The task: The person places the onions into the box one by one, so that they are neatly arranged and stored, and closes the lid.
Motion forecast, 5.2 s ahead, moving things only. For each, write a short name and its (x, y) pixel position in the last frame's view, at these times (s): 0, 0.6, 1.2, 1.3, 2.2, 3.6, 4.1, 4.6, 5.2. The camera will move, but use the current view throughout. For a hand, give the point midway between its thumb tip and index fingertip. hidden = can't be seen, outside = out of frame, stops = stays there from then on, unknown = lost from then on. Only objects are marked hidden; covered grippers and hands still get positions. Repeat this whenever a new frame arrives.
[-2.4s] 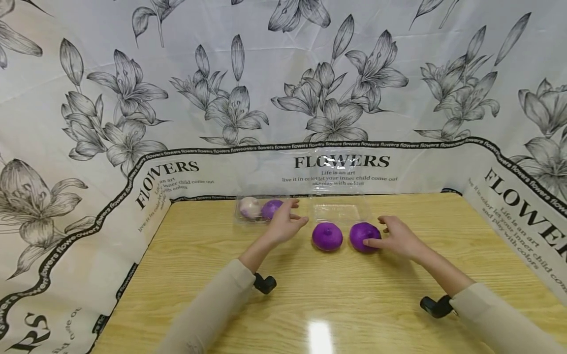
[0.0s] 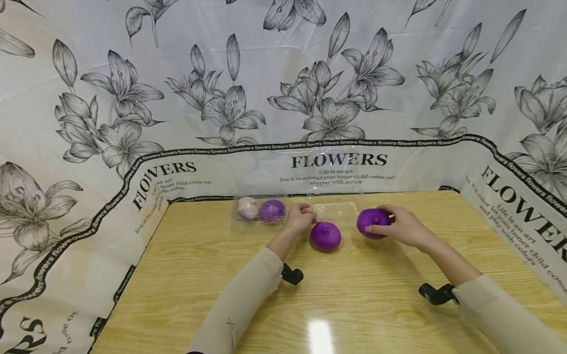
purple onion: (373, 223) (361, 210) (351, 205) (349, 205) (334, 205) (326, 206) stops
right hand: (378, 218) (367, 205) (357, 200) (356, 201) (340, 199) (333, 205) (332, 208) (341, 203) (347, 208)

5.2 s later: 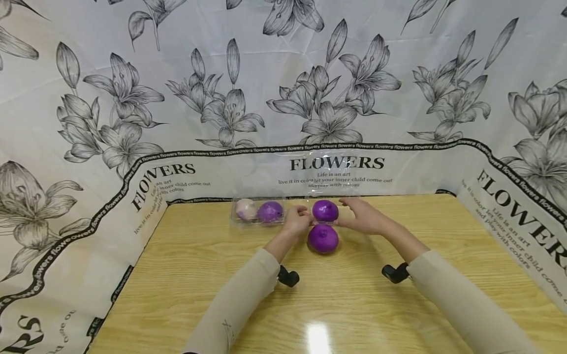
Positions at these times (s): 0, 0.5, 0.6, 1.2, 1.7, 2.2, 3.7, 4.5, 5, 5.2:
purple onion: (322, 239) (322, 239) (322, 239) (322, 239) (323, 238) (323, 238) (339, 227) (353, 211) (350, 206) (350, 205)
right hand: (345, 210) (344, 220) (344, 222) (339, 234) (333, 237) (330, 237) (348, 227) (359, 210) (357, 205) (358, 202)

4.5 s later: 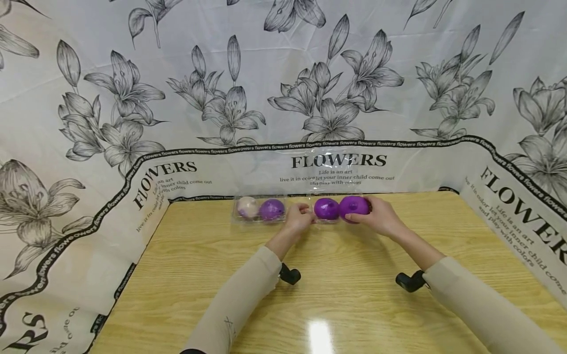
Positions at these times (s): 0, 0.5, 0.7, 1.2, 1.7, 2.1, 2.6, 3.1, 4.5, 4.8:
right hand: (360, 208) (359, 203) (360, 200) (360, 199) (358, 200) (357, 201) (357, 197) (368, 177) (375, 160) (373, 167)

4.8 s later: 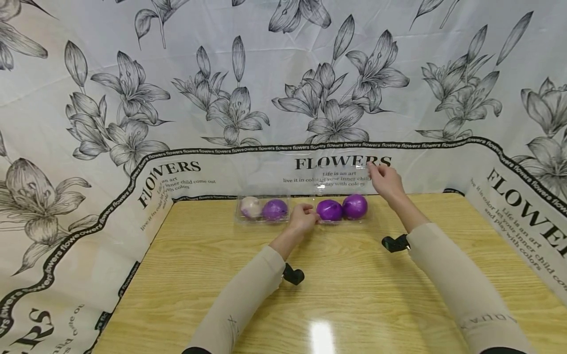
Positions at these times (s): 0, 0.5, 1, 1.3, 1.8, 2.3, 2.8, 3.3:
right hand: (377, 168) (378, 180) (381, 192) (382, 201) (380, 206) stops

